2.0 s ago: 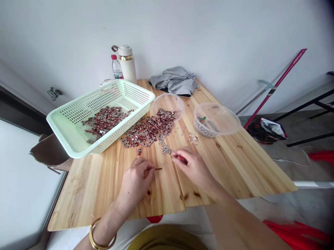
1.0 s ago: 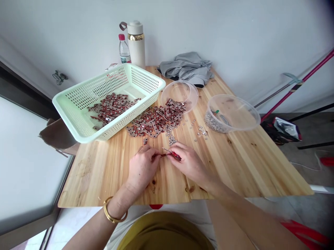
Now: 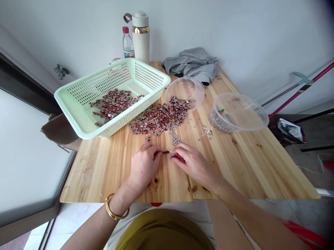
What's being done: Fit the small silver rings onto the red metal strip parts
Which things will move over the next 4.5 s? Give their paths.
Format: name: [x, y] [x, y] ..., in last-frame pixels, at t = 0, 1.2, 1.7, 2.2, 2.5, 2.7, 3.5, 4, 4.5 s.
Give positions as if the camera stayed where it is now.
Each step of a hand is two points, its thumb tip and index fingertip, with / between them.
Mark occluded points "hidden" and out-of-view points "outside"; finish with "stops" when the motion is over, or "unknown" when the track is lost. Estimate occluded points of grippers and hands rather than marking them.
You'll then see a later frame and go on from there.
small red-handled screwdriver: [178, 156] [173, 157] [193, 142] [184, 147] [170, 152] [170, 152] [168, 160] [192, 143] [183, 143]
long red metal strip: [164, 152] [163, 152] [164, 152] [163, 151] [159, 155] [158, 157] [157, 155] [163, 154] [163, 154]
left hand: [159, 152]/[161, 153] [158, 151]/[160, 154] [159, 152]/[161, 153] [159, 152]/[159, 155] [160, 155]/[162, 153] [159, 158]/[161, 154] [154, 156]/[156, 157] stops
right hand: [174, 156]/[173, 158] [171, 153]/[166, 155] [186, 142]/[184, 143] [177, 145]/[176, 148] [164, 151]/[163, 153] [165, 152]/[164, 154] [166, 156]/[161, 157] [184, 142]/[182, 143] [187, 141]/[184, 144]

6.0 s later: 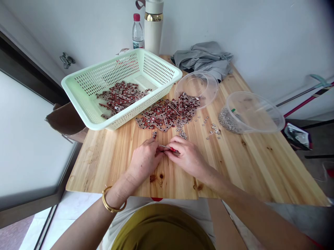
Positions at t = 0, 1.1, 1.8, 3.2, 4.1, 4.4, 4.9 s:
small red-handled screwdriver: [172, 150] [190, 153] [173, 158] [173, 154] [173, 154] [173, 154] [181, 152]
long red metal strip: [161, 149] [168, 151] [166, 150] stops
left hand: [160, 152]/[161, 152] [160, 153]/[160, 154] [157, 152]/[160, 154] [159, 151]/[166, 147] stops
right hand: [167, 149]/[167, 153] [182, 150]/[178, 147] [175, 164]/[167, 153] [180, 161]/[171, 150] [181, 160]/[170, 151] [180, 161]/[171, 151] [185, 159]/[175, 149]

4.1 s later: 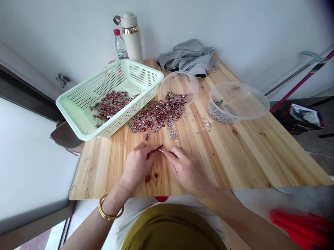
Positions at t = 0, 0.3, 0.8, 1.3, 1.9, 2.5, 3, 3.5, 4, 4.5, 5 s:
small red-handled screwdriver: [165, 153] [165, 153] [172, 150] [178, 144] [186, 139] [185, 138] [179, 140] [180, 137] [184, 132] [171, 147] [169, 149]
long red metal strip: [158, 148] [158, 148] [158, 147] [151, 138] hidden hidden hidden hidden hidden hidden hidden
short red metal strip: [146, 138] [146, 138] [146, 138] [146, 136] [145, 134] [159, 141] [159, 146] [160, 149] stops
left hand: [151, 152]/[158, 148] [151, 152]/[158, 149] [151, 152]/[158, 148] [143, 141]/[149, 137] [146, 137]/[147, 135] [159, 140]/[159, 142] [157, 147]/[160, 146] [156, 150]/[162, 150] [156, 150]/[162, 150] [155, 150]/[161, 149] [156, 152]/[160, 152]
right hand: [173, 158]/[162, 150] [172, 159]/[162, 150] [177, 156]/[167, 148] [183, 149]/[173, 141] [181, 136]/[176, 133] [180, 137]/[179, 139] [182, 139]/[181, 141] [182, 137]/[182, 141] [178, 132]/[179, 135] [169, 146]/[168, 150] [167, 150]/[168, 154]

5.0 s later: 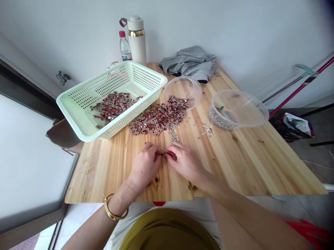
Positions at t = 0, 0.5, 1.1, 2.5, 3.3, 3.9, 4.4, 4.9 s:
small red-handled screwdriver: [171, 153] [171, 157] [169, 162] [167, 160] [166, 160] [188, 146] [187, 142] [184, 140]
short red metal strip: [161, 155] [156, 155] [154, 157] [157, 156] [157, 156] hidden hidden hidden
short red metal strip: [146, 143] [146, 143] [146, 143] [146, 143] [146, 143] [146, 143] [148, 149] [161, 151]
left hand: [158, 156]/[161, 156] [159, 156]/[163, 155] [156, 158]/[160, 158] [155, 157]/[159, 157] [155, 157]/[159, 157] [128, 129]/[131, 119] [145, 148]/[146, 151] [157, 151]/[158, 154]
right hand: [169, 154]/[170, 158] [167, 156]/[166, 161] [165, 159]/[161, 160] [175, 167]/[164, 157] [174, 166]/[164, 157] [189, 147]/[181, 139] [182, 141]/[181, 141] [182, 138]/[179, 140]

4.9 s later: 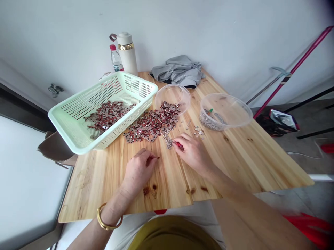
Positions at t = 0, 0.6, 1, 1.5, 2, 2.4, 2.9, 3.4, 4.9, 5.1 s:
small red-handled screwdriver: [178, 144] [167, 160] [161, 164] [167, 162] [163, 162] [167, 162] [166, 164] [180, 155] [175, 165] [178, 170]
long red metal strip: hidden hidden hidden hidden hidden hidden hidden hidden [162, 164] [164, 173]
left hand: [153, 158]/[154, 161] [153, 159]/[155, 162] [152, 160]/[154, 163] [152, 160]/[153, 163] [152, 161]/[153, 164] [151, 161]/[152, 164] [151, 161]/[151, 164] [124, 138]/[126, 137] [166, 166]/[163, 161] [161, 173]/[163, 174]
right hand: [176, 143]/[174, 145] [163, 158]/[162, 163] [162, 162]/[159, 165] [171, 166]/[160, 156] [171, 170]/[160, 160] [171, 170]/[160, 159] [170, 171]/[160, 160] [180, 160]/[172, 150] [167, 167]/[167, 169] [171, 172]/[169, 175]

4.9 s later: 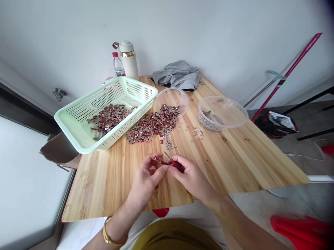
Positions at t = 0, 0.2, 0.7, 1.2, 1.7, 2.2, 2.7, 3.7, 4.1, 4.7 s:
small red-handled screwdriver: [175, 163] [178, 169] [180, 145] [170, 155] [169, 153] [165, 153] [168, 152] [182, 147] [176, 146] [174, 149]
long red metal strip: [162, 162] [164, 171] [159, 162] [158, 159] [159, 155] stops
left hand: [166, 164]/[163, 160] [162, 171]/[164, 172] [155, 164]/[157, 166] [155, 161]/[158, 162] [155, 158]/[157, 160] [155, 157]/[156, 159] [155, 157]/[155, 159] [154, 156]/[156, 158] [153, 156]/[156, 157] [151, 158]/[156, 156]
right hand: [167, 166]/[167, 168] [171, 171]/[170, 173] [175, 145]/[175, 147] [166, 154]/[165, 159] [164, 152]/[162, 155] [163, 153]/[161, 154] [165, 152]/[163, 154] [174, 147]/[172, 149] [172, 146]/[172, 148] [168, 150]/[170, 153]

